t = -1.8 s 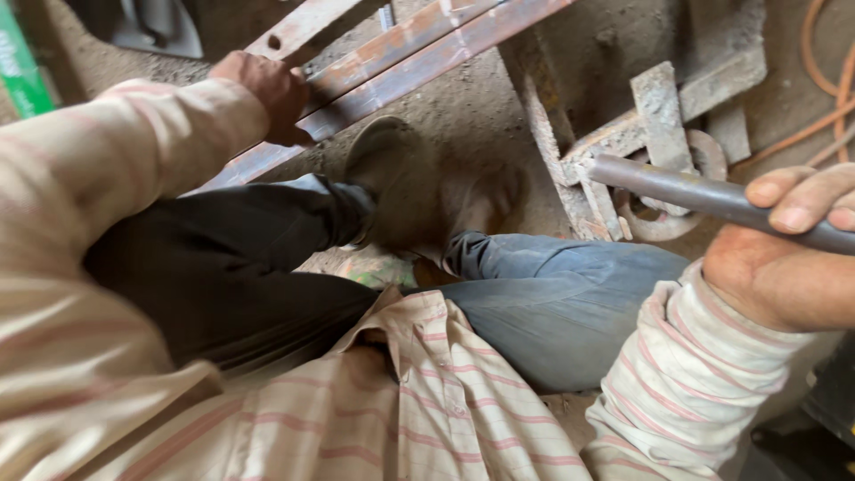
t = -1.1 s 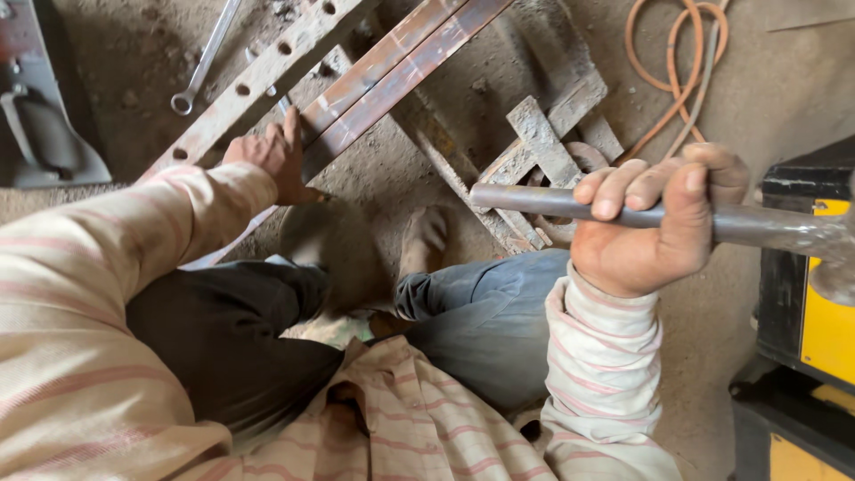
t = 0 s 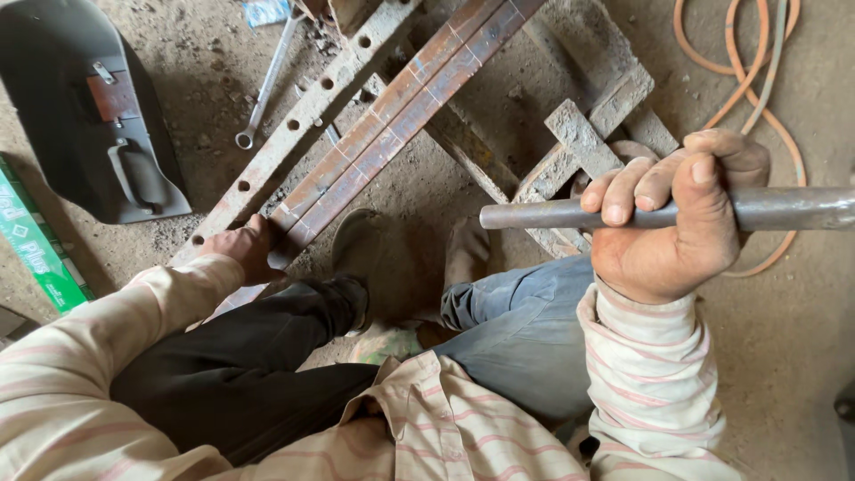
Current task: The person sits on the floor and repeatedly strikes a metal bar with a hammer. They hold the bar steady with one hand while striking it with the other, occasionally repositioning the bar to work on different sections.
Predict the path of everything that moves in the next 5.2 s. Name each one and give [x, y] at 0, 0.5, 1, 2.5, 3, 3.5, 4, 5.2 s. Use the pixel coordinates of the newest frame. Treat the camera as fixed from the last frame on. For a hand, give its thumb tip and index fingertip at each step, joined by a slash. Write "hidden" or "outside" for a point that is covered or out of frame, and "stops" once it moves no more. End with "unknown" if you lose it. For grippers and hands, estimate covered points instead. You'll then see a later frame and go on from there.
steel sledge hammer with metal handle: [768, 208] [731, 234] [721, 220] [738, 144] [712, 130] [712, 123] [699, 122] outside
left hand: [284, 275]/[254, 229] [222, 152]/[216, 142] [181, 273]/[183, 254] unknown
right hand: [706, 164]/[696, 156] [670, 172]/[677, 149] [675, 165]/[686, 141] [661, 103]/[654, 101] [640, 98]/[639, 98] [643, 94]/[637, 94] [628, 94]/[625, 90] outside

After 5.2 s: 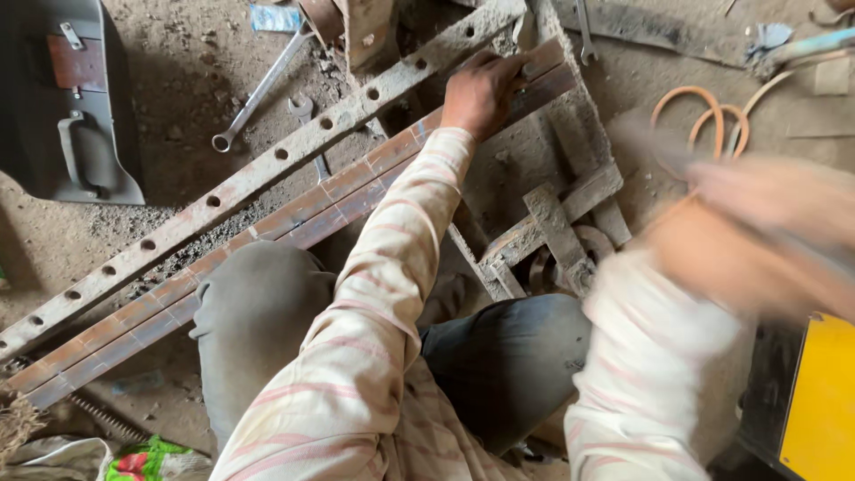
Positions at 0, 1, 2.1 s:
steel sledge hammer with metal handle: [782, 240] [693, 270] [662, 256]
left hand: [522, 80]/[526, 57] [473, 72]/[472, 65] [496, 84]/[489, 85]
right hand: [651, 120]/[670, 125] [647, 236]/[633, 237] [616, 227]/[609, 229]

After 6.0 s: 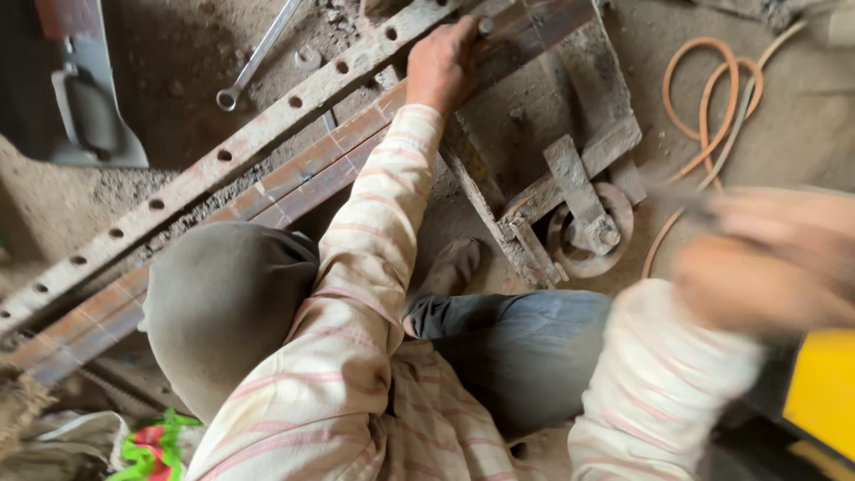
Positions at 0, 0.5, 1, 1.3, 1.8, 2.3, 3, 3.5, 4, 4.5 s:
steel sledge hammer with metal handle: hidden [544, 59] [686, 259] [670, 257] [676, 260] [663, 252] [698, 217] [724, 192] [713, 267] [693, 262]
small steel punch: [481, 31] hidden hidden hidden hidden hidden [494, 59] hidden hidden hidden
right hand: [759, 205]/[771, 204] [529, 109]/[552, 105] [622, 203]/[650, 190] [616, 218]/[627, 216] [617, 222]/[631, 219] [607, 218]/[617, 217] unknown

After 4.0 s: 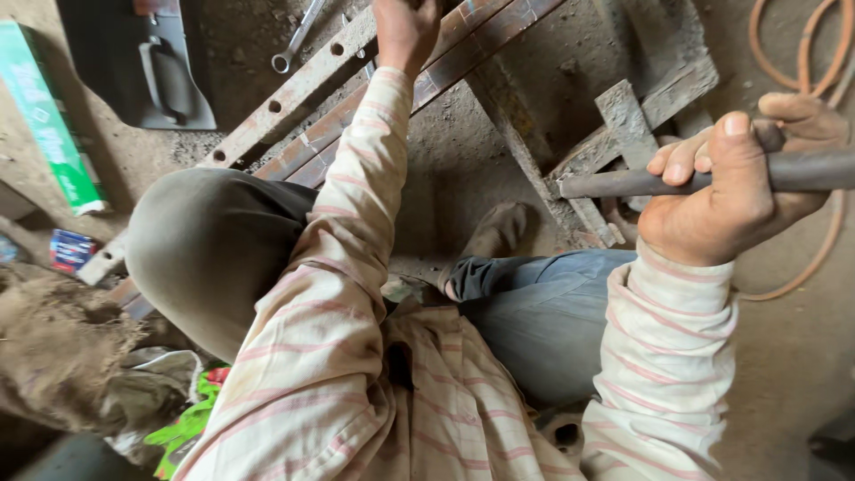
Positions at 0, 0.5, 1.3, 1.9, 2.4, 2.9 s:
steel sledge hammer with metal handle: [802, 171] [774, 171] [761, 161] [773, 155] [518, 36] [771, 269]
left hand: outside [440, 12]/[440, 13] [443, 4]/[437, 22] [473, 20]/outside [476, 20]/outside unknown
right hand: [734, 131]/[765, 118] [704, 133]/[734, 131] [686, 123]/[703, 123] [695, 130]/[718, 119] [526, 50]/[547, 35] [729, 178]/[771, 164]

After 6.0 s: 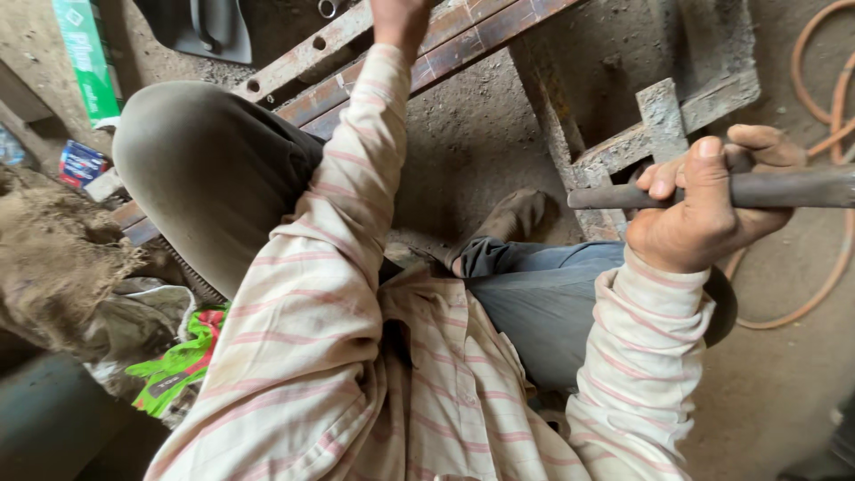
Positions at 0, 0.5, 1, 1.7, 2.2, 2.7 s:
steel sledge hammer with metal handle: [788, 187] [762, 187] [742, 190] [757, 186] [558, 22] [691, 218]
small steel punch: hidden hidden hidden [465, 2] outside hidden
right hand: [708, 149]/[732, 145] [691, 147]/[710, 147] [665, 154]/[688, 155] [697, 146]/[721, 141] [549, 42]/[593, 11] [622, 169]/[643, 155]

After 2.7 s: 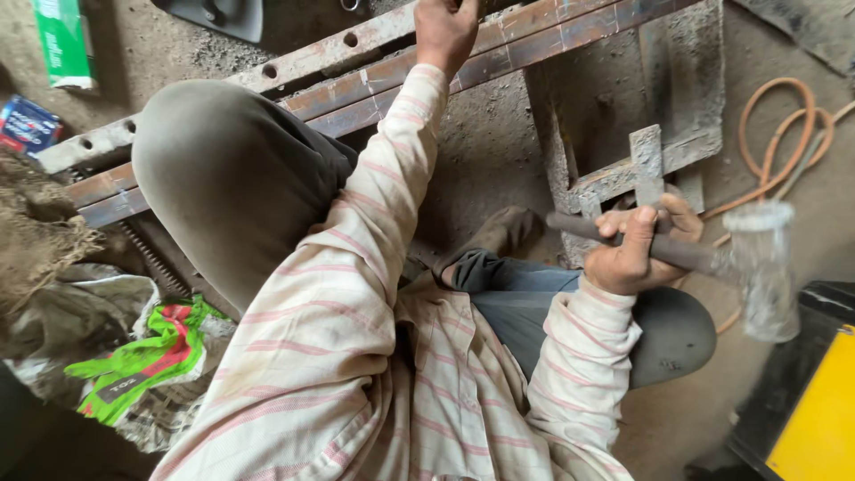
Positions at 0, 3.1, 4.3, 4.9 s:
steel sledge hammer with metal handle: [701, 259] [785, 118] [750, 188] [741, 177]
left hand: outside [412, 12]/[409, 21] unknown
right hand: [646, 209]/[664, 200] [762, 67]/[757, 81] [714, 153]/[717, 147] [648, 150]/[667, 148]

